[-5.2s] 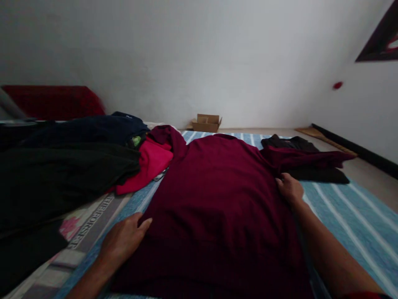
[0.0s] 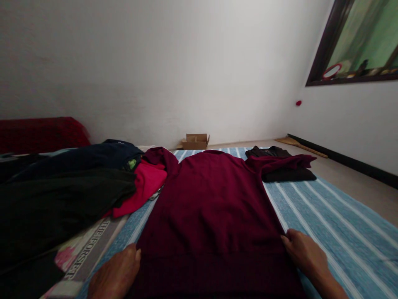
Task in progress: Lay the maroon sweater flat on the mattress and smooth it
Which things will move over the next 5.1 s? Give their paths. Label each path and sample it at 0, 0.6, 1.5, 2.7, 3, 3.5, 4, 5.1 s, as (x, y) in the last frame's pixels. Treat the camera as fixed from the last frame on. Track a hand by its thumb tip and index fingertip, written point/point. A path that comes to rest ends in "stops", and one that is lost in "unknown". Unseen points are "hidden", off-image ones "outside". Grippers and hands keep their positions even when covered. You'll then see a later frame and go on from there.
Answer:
maroon sweater: (211, 203) (216, 197) (216, 197) (216, 197) (216, 197) (221, 205) hidden (211, 200)
left hand: (137, 251)/(136, 257) (194, 200)/(188, 191) (201, 174)/(195, 172) (200, 172)/(200, 173) (199, 173)/(201, 173) (199, 174)/(201, 171) (200, 173)/(201, 170) (201, 171)/(194, 169)
right hand: (283, 235)/(287, 246) (243, 205)/(247, 194) (244, 214)/(251, 201) (247, 205)/(250, 200) (202, 162)/(204, 165) (184, 163)/(186, 161) unknown

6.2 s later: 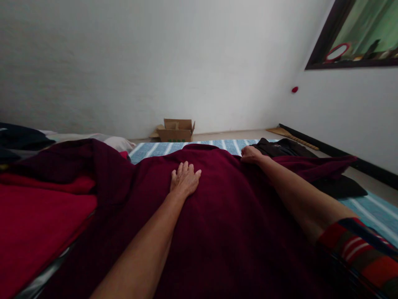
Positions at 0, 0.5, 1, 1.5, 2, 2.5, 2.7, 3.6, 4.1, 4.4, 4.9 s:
left hand: (199, 171)/(192, 166) (200, 170)/(192, 165) (194, 167)/(186, 161) (195, 167)/(186, 161) (208, 180)/(198, 170) (215, 200)/(205, 186) (221, 216)/(209, 196) (231, 244)/(217, 215) (240, 272)/(218, 231) (240, 280)/(217, 234) (244, 285)/(221, 238)
right hand: (241, 159)/(243, 157) (243, 159)/(245, 156) (244, 158)/(247, 156) (223, 164)/(227, 164) (227, 173)/(232, 167) unknown

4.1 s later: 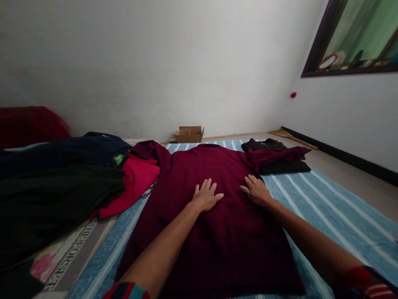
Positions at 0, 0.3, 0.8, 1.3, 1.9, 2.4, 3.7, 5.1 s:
left hand: (222, 194)/(215, 185) (222, 197)/(214, 186) (224, 198)/(216, 187) (220, 207)/(216, 195) (217, 210)/(216, 200) (218, 211)/(216, 199) (217, 216)/(213, 204) (222, 219)/(224, 210)
right hand: (242, 187)/(246, 179) (244, 191)/(247, 182) (245, 198)/(245, 188) (240, 226)/(238, 214) (205, 285)/(202, 278) (210, 292)/outside (237, 288)/(233, 251) (220, 229)/(224, 211)

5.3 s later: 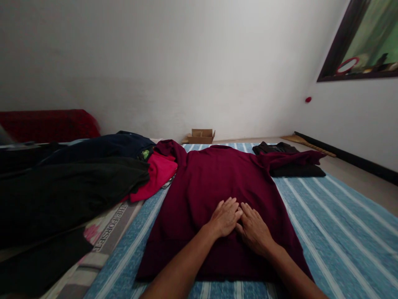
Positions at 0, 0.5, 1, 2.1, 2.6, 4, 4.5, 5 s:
left hand: (241, 212)/(241, 205) (246, 218)/(242, 202) (244, 218)/(241, 206) (239, 215)/(236, 204) (239, 215)/(233, 204) unknown
right hand: (237, 224)/(237, 210) (233, 194)/(230, 195) (229, 195)/(229, 196) (231, 190)/(232, 192) (232, 193)/(230, 193) (221, 227)/(226, 235) (239, 272)/(246, 286) (257, 238)/(255, 246)

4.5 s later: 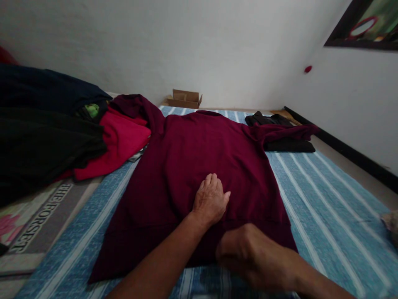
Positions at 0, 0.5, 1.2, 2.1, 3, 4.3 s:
right hand: (227, 264)/(234, 279) (245, 219)/(242, 226) (256, 226)/(258, 235) (244, 222)/(243, 227) outside (248, 226)/(249, 232)

